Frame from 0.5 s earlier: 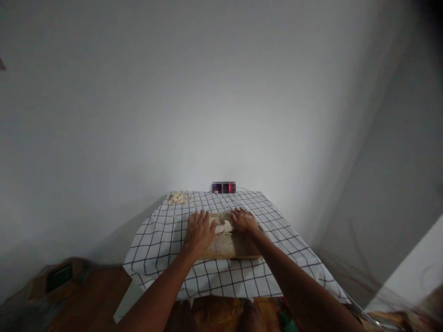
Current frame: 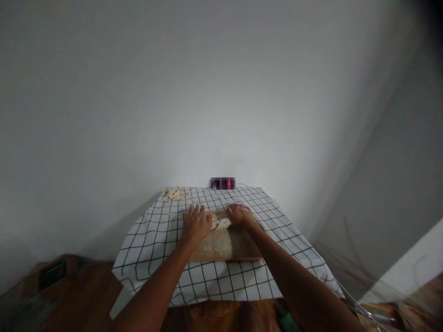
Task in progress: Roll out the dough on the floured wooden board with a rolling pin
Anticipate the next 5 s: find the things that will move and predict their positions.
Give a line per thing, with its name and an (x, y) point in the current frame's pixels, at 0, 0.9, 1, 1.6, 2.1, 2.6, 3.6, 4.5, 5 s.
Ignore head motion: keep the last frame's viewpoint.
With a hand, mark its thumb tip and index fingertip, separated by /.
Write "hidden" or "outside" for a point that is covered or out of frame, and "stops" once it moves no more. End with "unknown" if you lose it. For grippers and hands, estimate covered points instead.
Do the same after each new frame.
wooden rolling pin: (219, 222) (227, 233) (227, 233) (227, 233) (226, 235) (223, 238) (221, 227) (227, 230) (229, 229)
left hand: (208, 215)/(205, 207) (218, 237)/(224, 233) (219, 237)/(227, 231) (228, 239)/(228, 229) (230, 242)/(225, 229) (207, 229)/(209, 227) (205, 211)/(206, 213) (223, 233)/(230, 230) (226, 235)/(228, 227)
right hand: (229, 209)/(229, 212) (236, 229)/(234, 229) (236, 228)/(234, 229) (235, 228)/(237, 233) (236, 229)/(238, 234) (238, 226)/(241, 234) (235, 213)/(235, 216) (238, 217)/(238, 218) (236, 218)/(239, 221)

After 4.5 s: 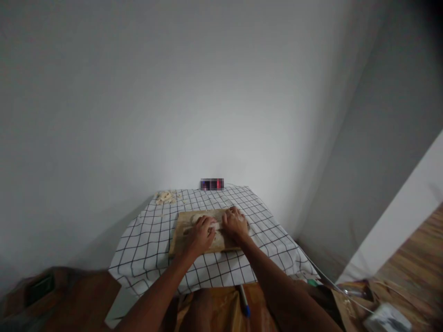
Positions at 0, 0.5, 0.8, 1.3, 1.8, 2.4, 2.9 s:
left hand: (212, 229)/(218, 225) (215, 230)/(217, 223) (213, 232)/(215, 228) (214, 218)/(212, 217) (199, 212)/(201, 209) (199, 205)/(198, 205) (196, 217)/(197, 210)
right hand: (225, 214)/(226, 215) (224, 215)/(227, 217) (228, 209)/(229, 218) (232, 207)/(230, 217) (223, 213)/(224, 215) (221, 214)/(225, 222) (219, 218)/(220, 221)

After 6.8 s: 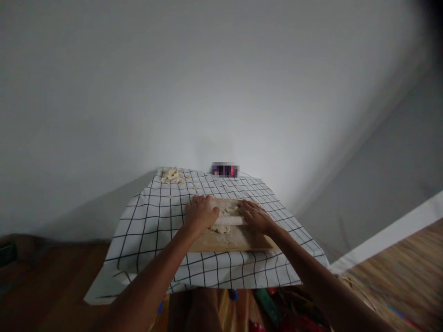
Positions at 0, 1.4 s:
left hand: (215, 209)/(213, 202) (209, 204)/(206, 194)

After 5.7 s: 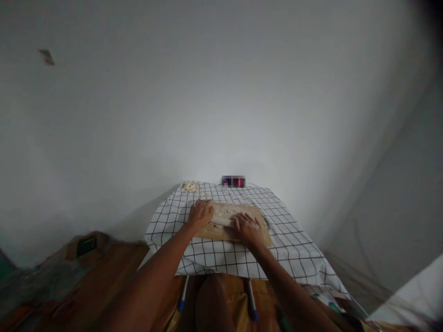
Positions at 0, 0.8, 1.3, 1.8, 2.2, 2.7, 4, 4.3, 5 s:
wooden rolling pin: (223, 220) (219, 218) (238, 200) (253, 193) (254, 193) (254, 193) (253, 194) (252, 194) (241, 201)
flattened piece of dough: (221, 219) (220, 217) (219, 216) (221, 219) (215, 200) (235, 218) (223, 218) stops
right hand: (235, 220)/(234, 218) (227, 222)/(229, 217) (244, 210)/(243, 211) (257, 202)/(252, 211) (258, 203)/(252, 210) (258, 203)/(254, 212) (256, 203)/(253, 213) (256, 204)/(253, 213) (247, 206)/(252, 220)

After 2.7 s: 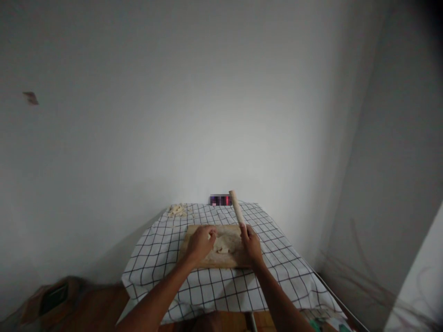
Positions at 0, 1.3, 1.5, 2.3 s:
wooden rolling pin: (239, 213) (238, 214) (237, 214) (227, 223)
flattened piece of dough: (223, 243) (212, 243) stops
left hand: (211, 234)/(213, 230) (198, 231)/(197, 231) (194, 225)/(196, 224) (190, 223)/(193, 221)
right hand: (243, 224)/(241, 234) (241, 224)/(240, 234) (241, 225)/(240, 234) (233, 228)/(240, 242)

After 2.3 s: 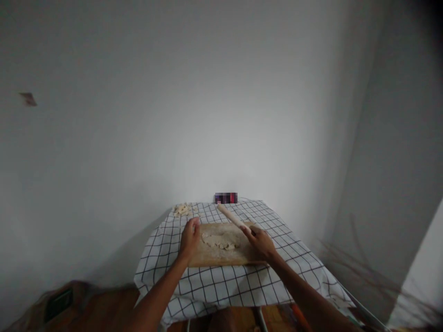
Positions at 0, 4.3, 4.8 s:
wooden rolling pin: (236, 220) (230, 242) (230, 235)
flattened piece of dough: (219, 241) (228, 242) (227, 242)
left hand: (198, 222)/(201, 220) (217, 237)/(221, 229) unknown
right hand: (242, 225)/(250, 239) (244, 237)/(239, 232) (240, 223)/(236, 221)

